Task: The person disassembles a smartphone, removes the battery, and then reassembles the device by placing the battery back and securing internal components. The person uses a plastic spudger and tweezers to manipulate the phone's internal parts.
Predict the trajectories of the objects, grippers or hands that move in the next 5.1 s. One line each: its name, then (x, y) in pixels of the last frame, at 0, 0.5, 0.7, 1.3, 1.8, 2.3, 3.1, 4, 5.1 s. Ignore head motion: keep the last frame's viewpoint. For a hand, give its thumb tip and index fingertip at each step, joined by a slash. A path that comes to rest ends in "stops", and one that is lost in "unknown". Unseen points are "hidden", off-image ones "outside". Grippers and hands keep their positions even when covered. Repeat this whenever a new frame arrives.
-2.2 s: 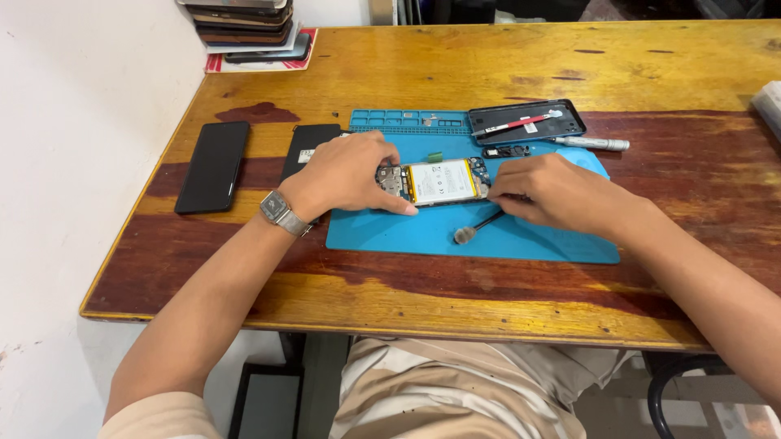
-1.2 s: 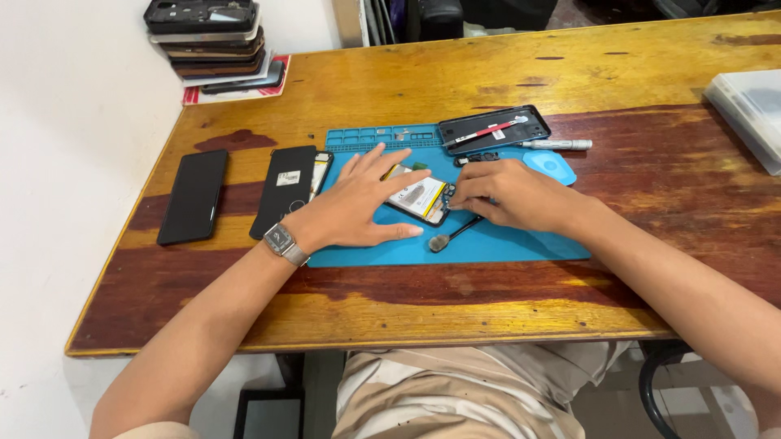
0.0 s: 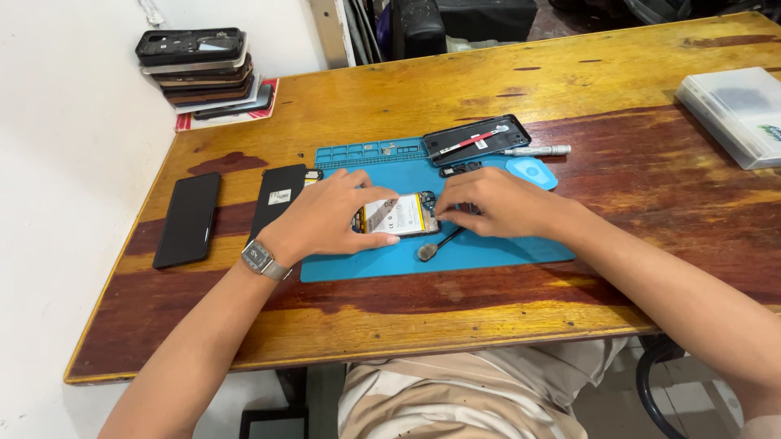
opened smartphone with white battery: (390, 215) (388, 215) (388, 215) (391, 212) (388, 213) (385, 200) (384, 198) (381, 196) (384, 213)
small black cleaning brush: (448, 239) (448, 239) (447, 240) (450, 238) (396, 243) (380, 268) (334, 295) (417, 245) (497, 215)
left hand: (394, 246)/(395, 200) (393, 246)/(393, 202) (392, 245)/(393, 200) (384, 247)/(387, 188) (378, 246)/(380, 191) (378, 231)/(374, 178) (360, 230)/(361, 184) (369, 229)/(367, 178) (351, 172)/(331, 151)
right hand: (447, 219)/(438, 214) (452, 233)/(448, 228) (454, 229)/(450, 225) (470, 239)/(464, 229) (423, 250)/(407, 240) (404, 273)/(384, 263) (353, 296)/(335, 292) (439, 250)/(420, 240) (507, 207)/(537, 211)

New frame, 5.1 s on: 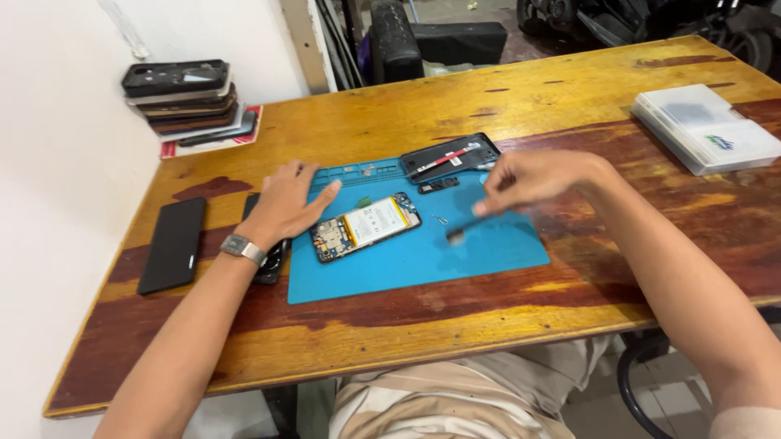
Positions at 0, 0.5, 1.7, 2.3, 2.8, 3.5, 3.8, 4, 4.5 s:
small black cleaning brush: (475, 223) (466, 233) (439, 253) (475, 204) (473, 235) (481, 189) (485, 195) (467, 218) (455, 163)
left hand: (334, 188)/(314, 169) (331, 189)/(316, 168) (369, 255)/(364, 193) (367, 248)/(368, 195) (369, 244)/(369, 196) (371, 244)/(373, 201) (373, 244)/(373, 202) (374, 246)/(372, 203) (371, 245)/(367, 197)
right hand: (482, 215)/(511, 218) (470, 227)/(509, 219) (445, 247)/(483, 233) (489, 186)/(491, 184) (485, 214)/(501, 210) (496, 174)/(513, 173) (500, 181)/(510, 181) (470, 200)/(494, 200) (467, 170)/(464, 160)

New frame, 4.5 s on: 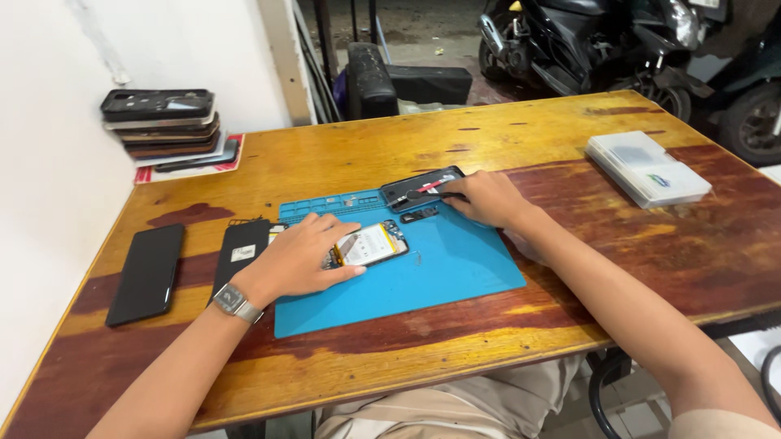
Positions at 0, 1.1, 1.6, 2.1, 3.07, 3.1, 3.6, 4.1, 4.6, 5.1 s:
opened smartphone with white battery: (360, 248) (349, 263) (350, 265) (346, 260) (348, 263) (348, 263) (342, 261) (344, 259) stops
small black cleaning brush: (437, 196) (426, 214) (433, 208) (427, 207) (417, 189) (425, 183) (414, 204) (406, 208) (406, 218) (403, 243)
small black speaker module: (419, 215) (414, 220) (417, 221) (415, 217) (412, 216) (413, 216) (396, 238) (391, 252) (392, 259) (394, 261)
left hand: (358, 274)/(355, 227) (344, 288)/(371, 253) (382, 312)/(389, 257) (384, 309)/(390, 254) (378, 272)/(370, 229) (379, 271)/(370, 224) (392, 272)/(388, 214) (389, 282)/(390, 224) (393, 290)/(387, 243) (397, 295)/(385, 244)
right hand: (448, 203)/(445, 193) (434, 225)/(431, 212) (445, 217)/(438, 203) (425, 224)/(423, 207) (417, 204)/(414, 201) (417, 199)/(414, 201) (409, 218)/(403, 224) (405, 232)/(395, 225) (405, 239)/(399, 228) (413, 259)/(395, 246)

